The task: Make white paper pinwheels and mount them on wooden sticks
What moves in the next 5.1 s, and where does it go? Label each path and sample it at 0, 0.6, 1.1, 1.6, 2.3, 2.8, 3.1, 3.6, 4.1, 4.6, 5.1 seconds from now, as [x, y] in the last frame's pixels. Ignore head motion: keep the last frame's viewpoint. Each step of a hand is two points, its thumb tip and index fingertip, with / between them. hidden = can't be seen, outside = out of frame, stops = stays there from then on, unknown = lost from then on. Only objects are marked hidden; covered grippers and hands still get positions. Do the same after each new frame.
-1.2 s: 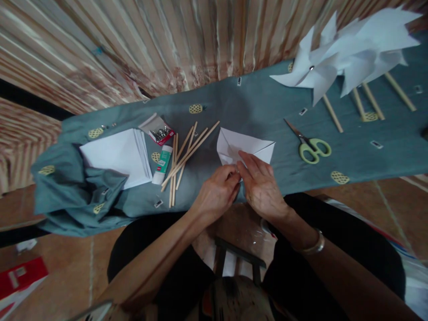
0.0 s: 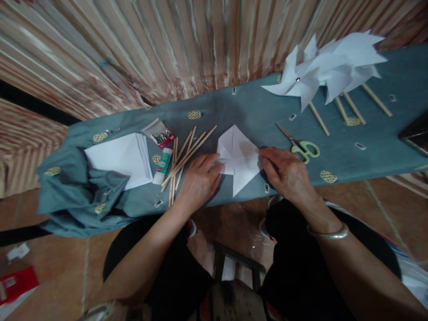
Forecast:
white paper pinwheel without a stick: [237, 159] [239, 161] [240, 164] [247, 169] [246, 168] [243, 165] [242, 164] [241, 163] stops
left hand: [218, 173]/[224, 167] [213, 170]/[224, 162] [239, 192]/[237, 186] [232, 192]/[232, 192] [229, 189]/[228, 188] [241, 196]/[250, 187] [240, 194]/[245, 188] [240, 192]/[244, 188] [239, 192]/[244, 186] [236, 189]/[244, 184] [235, 188]/[243, 182]
right hand: [264, 160]/[255, 152] [271, 176]/[261, 163] [274, 179]/[264, 166] [278, 182]/[264, 171] [262, 197]/[258, 188] [255, 189]/[253, 189] [252, 179]/[248, 178] [251, 171]/[248, 172] [243, 168]/[242, 170] stops

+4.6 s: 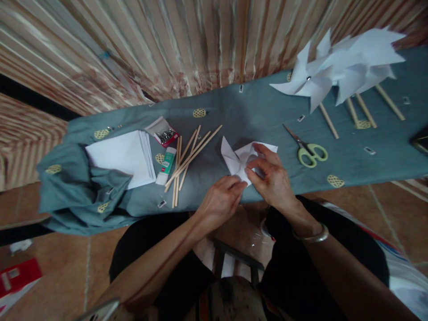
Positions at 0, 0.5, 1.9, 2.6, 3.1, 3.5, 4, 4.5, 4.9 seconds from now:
left hand: [241, 191]/[249, 186] [240, 190]/[248, 184] [240, 190]/[247, 184] [242, 190]/[244, 184] [242, 190]/[245, 183] [231, 181]/[237, 176] [228, 175]/[237, 166] [248, 193]/[247, 185] [247, 190]/[245, 189]
right hand: [248, 169]/[247, 171] [247, 168]/[247, 170] [250, 174]/[239, 168] [247, 182]/[236, 164] [270, 161]/[263, 143] [276, 159]/[274, 144] [275, 173]/[273, 159] [277, 177]/[274, 163] [291, 175]/[276, 166]

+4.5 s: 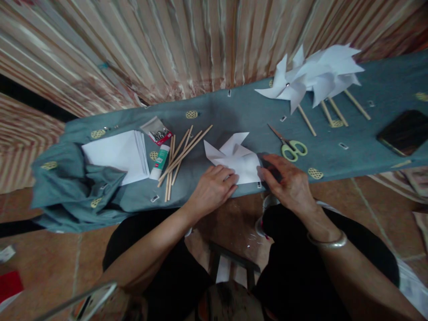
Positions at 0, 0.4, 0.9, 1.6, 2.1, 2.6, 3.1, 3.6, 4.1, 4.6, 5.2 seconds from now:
left hand: [237, 186]/[236, 180] [235, 183]/[234, 183] [235, 187]/[235, 186] [235, 187]/[244, 179] [234, 185]/[243, 178] [233, 185]/[243, 179] [232, 185]/[243, 179] [232, 185]/[243, 179] [218, 176]/[223, 170] [210, 176]/[210, 168] [226, 165]/[230, 165]
right hand: [262, 170]/[259, 158] [274, 168]/[261, 160] [256, 175]/[252, 174] [239, 166]/[238, 166] [240, 166]/[238, 164] [244, 165]/[237, 164] [245, 168]/[230, 165] [241, 174]/[229, 163] [230, 187]/[228, 164] [239, 176]/[230, 165] [243, 173]/[230, 167]

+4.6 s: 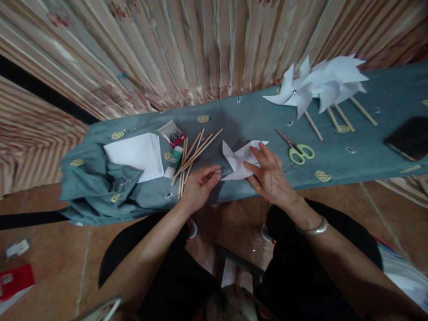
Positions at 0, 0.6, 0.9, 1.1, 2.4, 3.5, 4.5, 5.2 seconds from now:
white paper pinwheel without a stick: [242, 161] [242, 165] [242, 167] [241, 166] [240, 165] [251, 166] [256, 167] [247, 165]
left hand: [221, 175]/[221, 167] [238, 164]/[241, 165] [240, 165]/[242, 167] [242, 165]/[244, 165] [245, 168]/[241, 163] [255, 169]/[246, 163] [255, 176]/[249, 171] [246, 168]/[242, 170]
right hand: [248, 176]/[240, 166] [252, 174]/[239, 168] [253, 177]/[240, 168] [251, 178]/[238, 163] [242, 196]/[242, 166] [252, 169]/[250, 159] [257, 170]/[252, 162] [247, 167]/[247, 159]

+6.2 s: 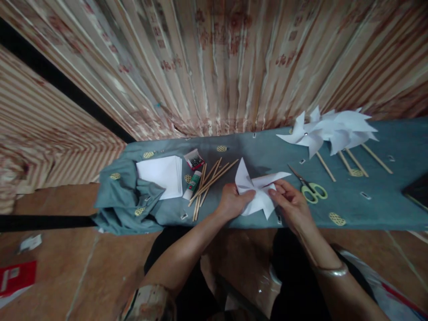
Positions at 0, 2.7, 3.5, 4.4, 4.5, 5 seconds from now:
white paper pinwheel without a stick: [256, 190] [170, 151] [220, 159] [235, 166] [236, 168] [246, 173]
left hand: [255, 193]/[255, 194] [172, 152]/[173, 149] [224, 160]/[221, 160] [239, 169]/[235, 168] [240, 170]/[236, 170] [250, 176]/[245, 173]
right hand: [268, 190]/[266, 181] [190, 158]/[186, 153] [272, 185]/[271, 187] [268, 188]/[267, 189] [268, 189]/[267, 190] [277, 185]/[278, 186]

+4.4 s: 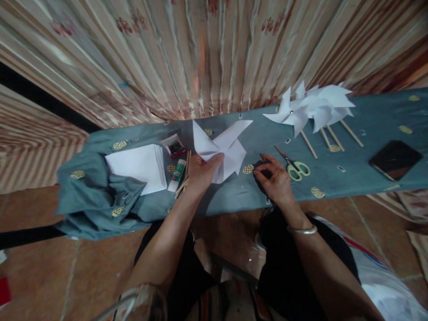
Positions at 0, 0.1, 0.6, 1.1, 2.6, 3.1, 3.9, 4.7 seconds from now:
white paper pinwheel without a stick: [221, 152] [223, 154] [234, 158] [242, 165] [242, 168] stops
small metal thumbtack: hidden hidden [264, 165] [245, 169] [247, 171] [247, 172] [248, 171] hidden
left hand: [226, 155]/[222, 154] [228, 155]/[224, 156] [238, 161]/[232, 159] [246, 168]/[243, 165] [247, 171]/[244, 169] [246, 173]/[243, 172] [250, 173]/[243, 171] [249, 174]/[245, 172]
right hand: [256, 172]/[255, 172] [256, 173]/[255, 174] [265, 168]/[266, 169] [248, 172]/[248, 173] [248, 173]/[250, 173] [246, 174]/[248, 173] [248, 173]/[251, 174] [249, 175]/[248, 165]

